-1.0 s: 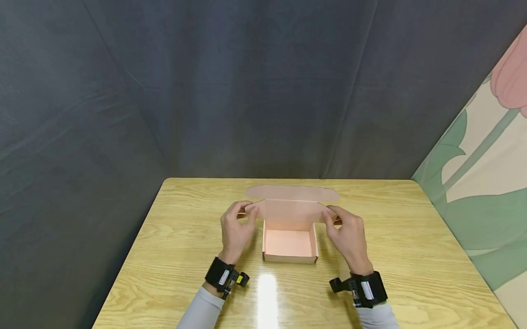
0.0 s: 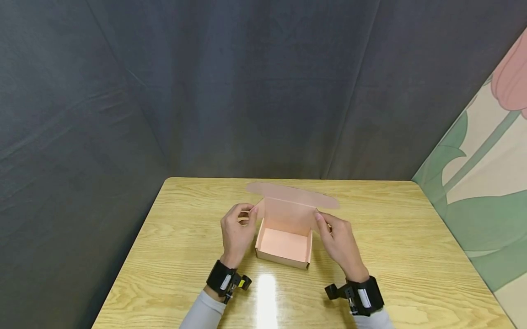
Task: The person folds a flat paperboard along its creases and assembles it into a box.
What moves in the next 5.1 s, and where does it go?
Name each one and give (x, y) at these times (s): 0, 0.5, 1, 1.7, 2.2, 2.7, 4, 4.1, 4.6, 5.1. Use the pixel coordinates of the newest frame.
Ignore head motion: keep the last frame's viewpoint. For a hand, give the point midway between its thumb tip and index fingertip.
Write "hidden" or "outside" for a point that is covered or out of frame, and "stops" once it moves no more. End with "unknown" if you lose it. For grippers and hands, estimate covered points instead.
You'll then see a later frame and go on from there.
left hand: (262, 208) (264, 210) (265, 210) (269, 208) (270, 211) (270, 214) (272, 218) (271, 219) (271, 223) (271, 225)
right hand: (322, 214) (322, 212) (325, 211) (323, 213) (322, 215) (321, 218) (319, 223) (319, 223) (320, 226) (319, 230)

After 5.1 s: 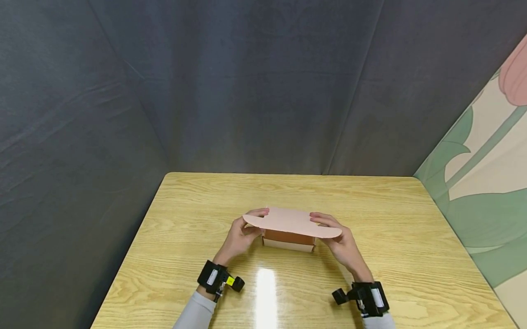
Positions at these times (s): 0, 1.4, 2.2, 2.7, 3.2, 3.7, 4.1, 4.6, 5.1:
left hand: (272, 222) (271, 215) (268, 211) (272, 215) (276, 226) stops

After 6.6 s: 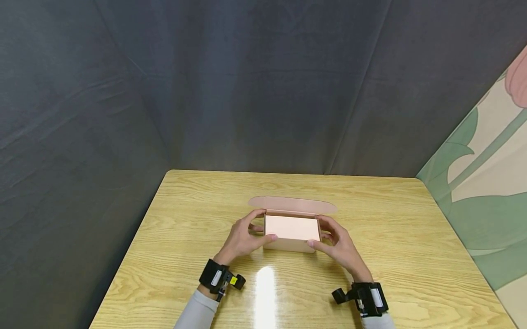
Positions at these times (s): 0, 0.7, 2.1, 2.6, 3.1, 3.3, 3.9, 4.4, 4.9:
left hand: (277, 223) (277, 223) (278, 225) (277, 224) (278, 224) (278, 224) (277, 223) (268, 215) (271, 218)
right hand: (318, 228) (318, 229) (317, 230) (317, 230) (317, 230) (317, 230) (318, 228) (330, 220) (326, 224)

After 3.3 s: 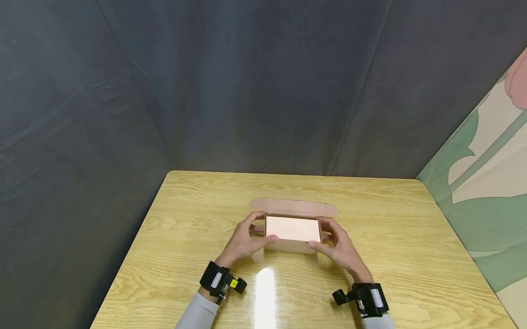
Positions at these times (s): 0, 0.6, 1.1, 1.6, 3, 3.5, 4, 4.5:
left hand: (278, 225) (277, 223) (269, 215) (272, 218) (278, 230) (277, 230) (276, 230) (278, 225)
right hand: (318, 231) (318, 229) (331, 221) (326, 225) (328, 219) stops

